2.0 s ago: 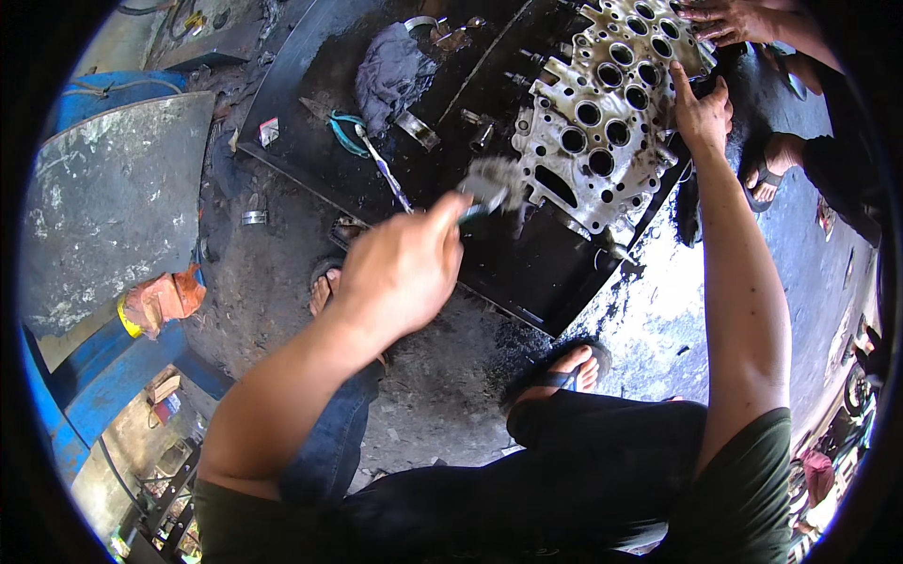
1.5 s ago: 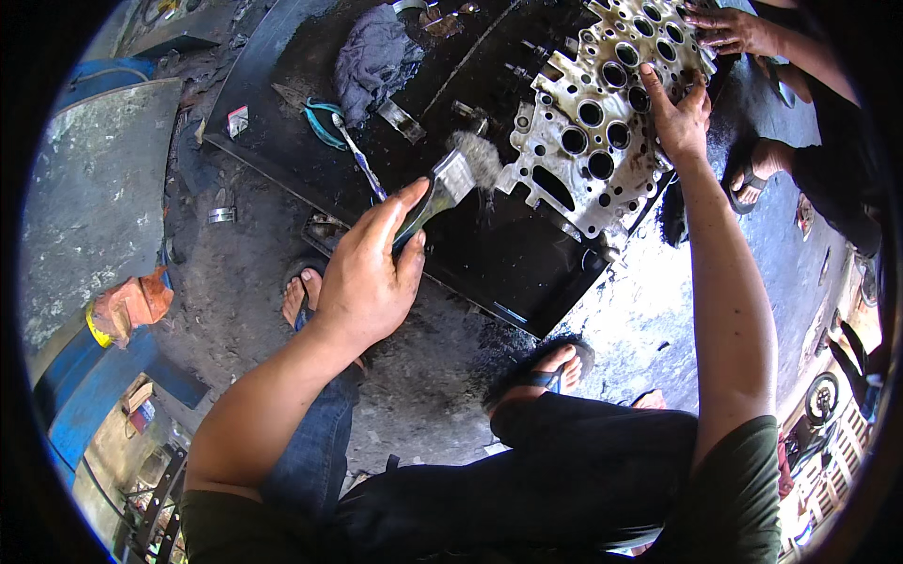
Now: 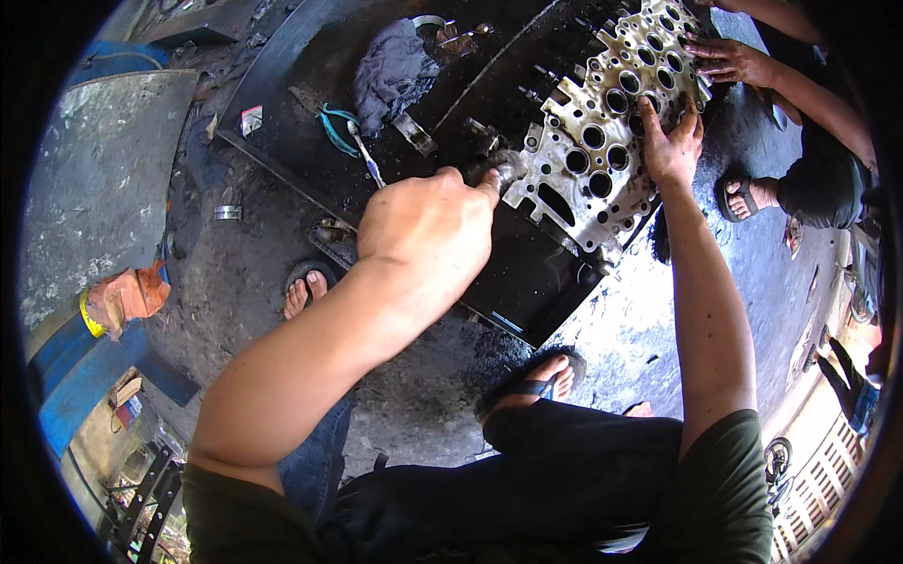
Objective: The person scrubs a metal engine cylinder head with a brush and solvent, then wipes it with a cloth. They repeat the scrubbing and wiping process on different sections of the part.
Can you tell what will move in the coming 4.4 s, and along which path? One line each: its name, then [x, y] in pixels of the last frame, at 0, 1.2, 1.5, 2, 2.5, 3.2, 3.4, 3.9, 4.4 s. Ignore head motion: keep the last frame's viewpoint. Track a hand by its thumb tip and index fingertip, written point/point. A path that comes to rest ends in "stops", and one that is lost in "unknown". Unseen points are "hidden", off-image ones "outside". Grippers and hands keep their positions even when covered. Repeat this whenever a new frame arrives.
green-handled paintbrush: [497, 178] [502, 157] [503, 154] [477, 261] [435, 165] [470, 178] [442, 165] [456, 186] [468, 225]
curved metal bearing shell: [413, 134] [413, 134] [413, 134] [413, 134] [413, 134] [456, 195] [441, 183] stops
left hand: [456, 209]/[478, 189] [475, 186]/[476, 188] [468, 179]/[475, 177] [449, 265]/[466, 264] [422, 167]/[429, 159] [454, 196]/[460, 179] [429, 179]/[437, 160] [429, 194]/[442, 175] [435, 227]/[452, 222]
right hand: [636, 102]/[694, 99] [639, 102]/[693, 99] [633, 101]/[693, 98] [612, 171]/[683, 134] [566, 245]/[657, 198] [568, 247]/[656, 203] [571, 246]/[659, 202] [574, 243]/[659, 204] [561, 244]/[653, 202]

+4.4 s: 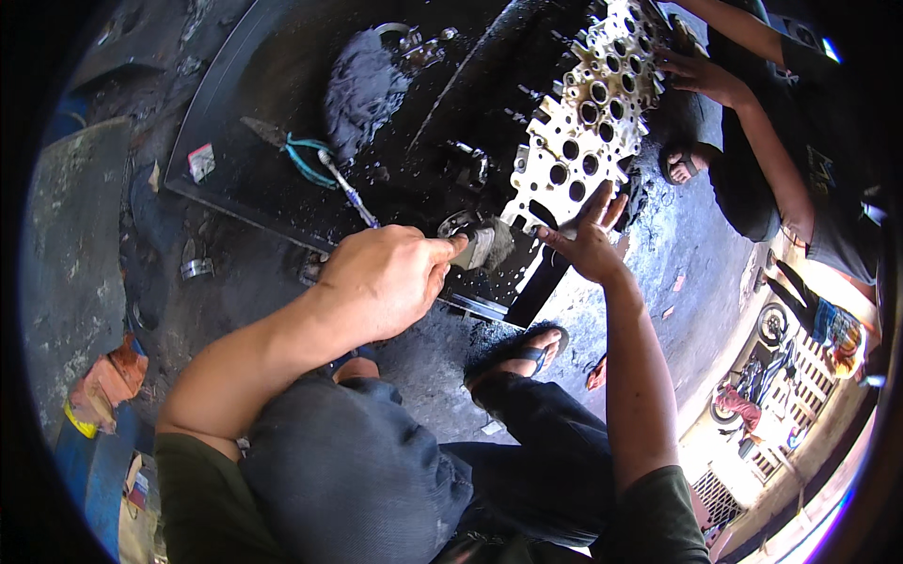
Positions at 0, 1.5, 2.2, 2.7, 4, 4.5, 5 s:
green-handled paintbrush: [473, 248] [484, 132] [503, 135] [502, 135] [475, 142] [463, 113] [472, 130]
left hand: [445, 257]/[453, 245] [459, 138]/[468, 125] [457, 135]/[476, 131] [457, 145]/[479, 138] [441, 160]/[458, 135] [421, 117]/[444, 98] [420, 129]/[450, 116]
right hand: [534, 235]/[611, 186] [530, 236]/[611, 187] [527, 237]/[610, 186] [527, 236]/[609, 186] [528, 234]/[608, 183] [496, 223]/[583, 166] [503, 232]/[583, 169]

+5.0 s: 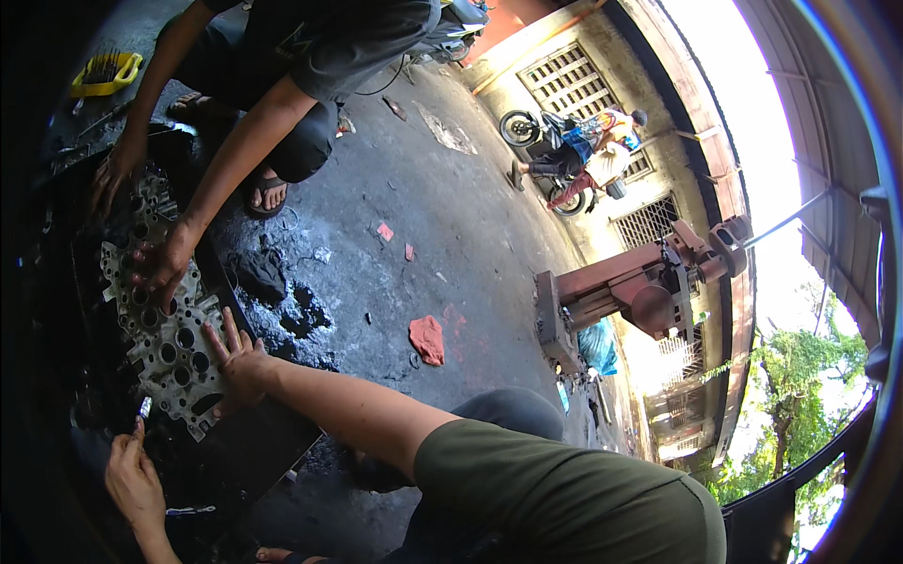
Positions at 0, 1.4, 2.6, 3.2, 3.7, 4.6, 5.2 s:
green-handled paintbrush: [144, 412] [127, 420] [141, 413] [132, 416] [150, 446] [174, 461] [135, 434]
left hand: [134, 449]/[131, 422] [129, 453]/[121, 428] [134, 445]/[127, 426] [124, 444]/[118, 428] [152, 469]/[142, 458] [177, 486]/[167, 474] [144, 464]/[124, 446]
right hand: [232, 418]/[208, 319] [227, 421]/[208, 320] [224, 421]/[210, 322] [225, 421]/[209, 320] [224, 421]/[209, 324] [226, 419]/[208, 320] [296, 364]/[307, 261]

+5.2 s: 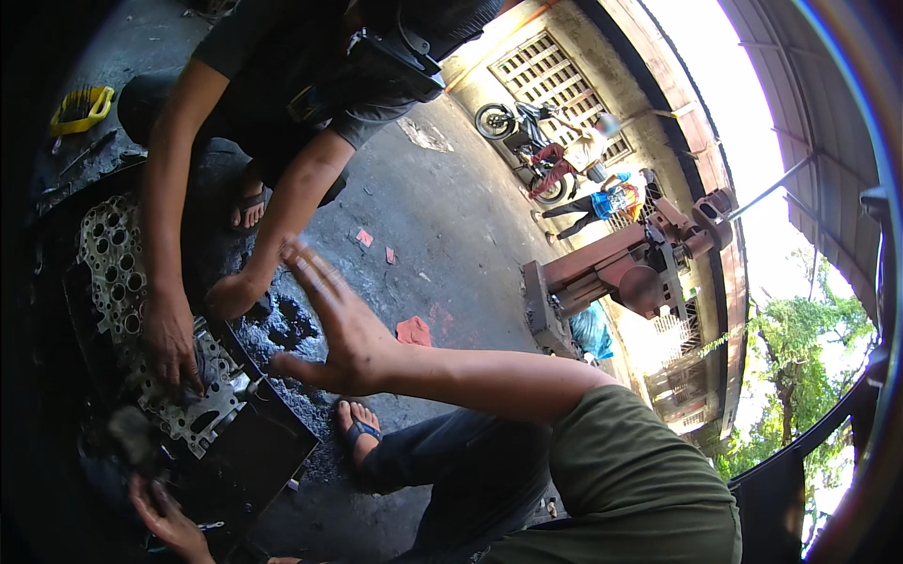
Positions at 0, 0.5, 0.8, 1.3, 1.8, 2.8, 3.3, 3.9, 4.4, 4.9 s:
green-handled paintbrush: [141, 458] [71, 444] hidden [100, 455] [113, 487] [122, 485] [147, 461] [227, 491] [224, 473] [136, 424]
left hand: [152, 487]/[132, 471] [104, 484]/[90, 461] [102, 508]/[88, 481] [125, 499]/[105, 475] [136, 512]/[131, 499] [144, 509]/[134, 497] [168, 480]/[153, 476] [228, 513]/[216, 503] [224, 485]/[217, 477] [143, 455]/[131, 437]
right hand: [280, 376]/[279, 277] [169, 452]/[155, 313] [193, 417]/[209, 263] [202, 484]/[164, 361] [238, 433]/[240, 364] [247, 444]/[242, 366] [273, 431]/[244, 357] [261, 502]/[170, 418] [270, 401]/[233, 324] [291, 417]/[248, 349]

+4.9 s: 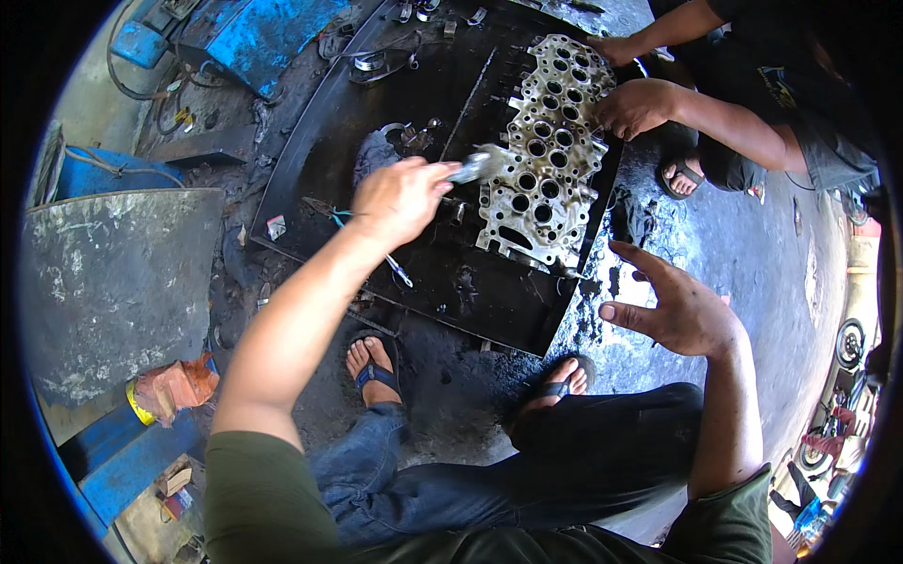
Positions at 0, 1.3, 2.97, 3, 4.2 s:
green-handled paintbrush: [468, 169] [495, 119] [483, 129] [484, 119] [492, 92]
left hand: [445, 186]/[452, 169] [480, 138]/[490, 133] [471, 132]/[474, 122] [472, 129]/[475, 118] [482, 106]/[488, 98]
right hand: [598, 319]/[621, 248] [567, 317]/[589, 242] [591, 308]/[606, 246] [595, 307]/[611, 247] [584, 277]/[603, 239]

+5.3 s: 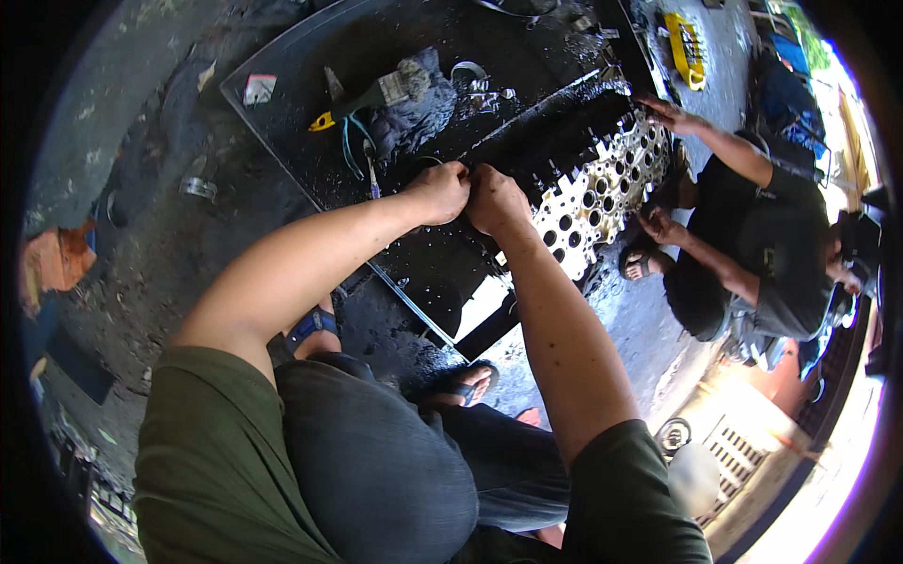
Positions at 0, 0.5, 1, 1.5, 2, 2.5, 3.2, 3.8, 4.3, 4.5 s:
green-handled paintbrush: [370, 99] [370, 99] [370, 99] [370, 99] [370, 99] [341, 78] [430, 290] [650, 259] [674, 247] [654, 244]
metal engine cylinder head: [590, 200] [580, 191] [606, 179] [641, 199] [628, 228] [624, 243] [633, 237] stops
left hand: [466, 179]/[458, 178] [487, 167]/[476, 186] [519, 167]/[499, 207] [555, 280]/[547, 232] [495, 152]/[494, 136] [329, 99]/[322, 76] [420, 290]/[426, 278] [634, 267]/[644, 257] [669, 247]/[670, 230] [645, 249]/[647, 231]
right hand: [469, 188]/[476, 183] [469, 183]/[477, 188] [508, 191]/[523, 215] [590, 252]/[602, 296] [600, 273]/[611, 298] [613, 288]/[619, 310] [614, 285]/[618, 304] [612, 305]/[616, 305] [611, 300]/[607, 311] [608, 301]/[606, 309]

